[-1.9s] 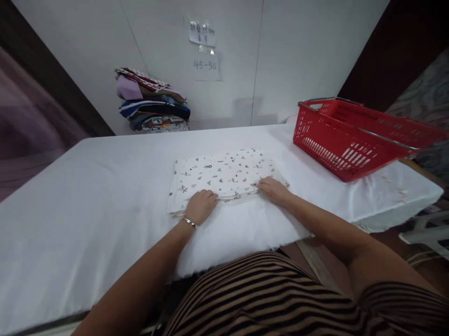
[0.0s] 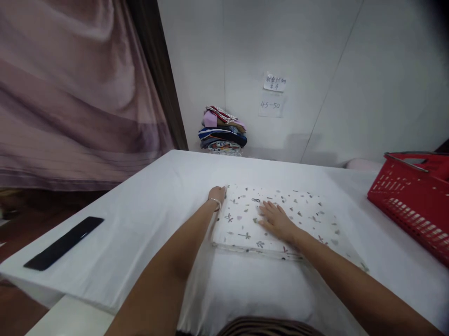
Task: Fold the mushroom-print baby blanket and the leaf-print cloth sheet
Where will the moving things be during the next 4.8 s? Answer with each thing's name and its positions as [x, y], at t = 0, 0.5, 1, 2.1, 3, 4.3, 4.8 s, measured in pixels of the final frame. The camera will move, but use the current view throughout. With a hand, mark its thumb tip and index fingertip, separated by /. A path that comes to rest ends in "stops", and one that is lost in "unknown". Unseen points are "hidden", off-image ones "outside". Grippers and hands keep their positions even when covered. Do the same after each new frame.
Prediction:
folded white printed cloth: [286, 222] [283, 221] [280, 221] [262, 219] [261, 219] [270, 222] [273, 228]
right hand: [261, 223]/[259, 208] [259, 227]/[257, 211] [259, 225]/[257, 211] [222, 210]/[228, 212] [217, 224]/[223, 225] [218, 227]/[222, 222] [222, 249]/[223, 243]

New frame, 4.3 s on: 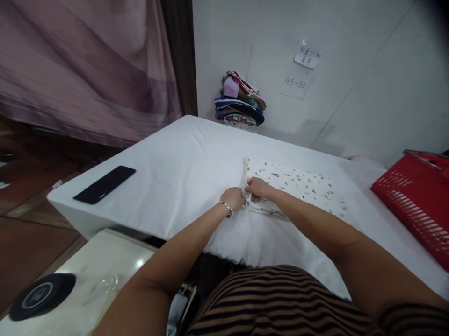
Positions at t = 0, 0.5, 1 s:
right hand: [243, 191]/[247, 187] [250, 207]/[250, 203] [254, 204]/[252, 204]

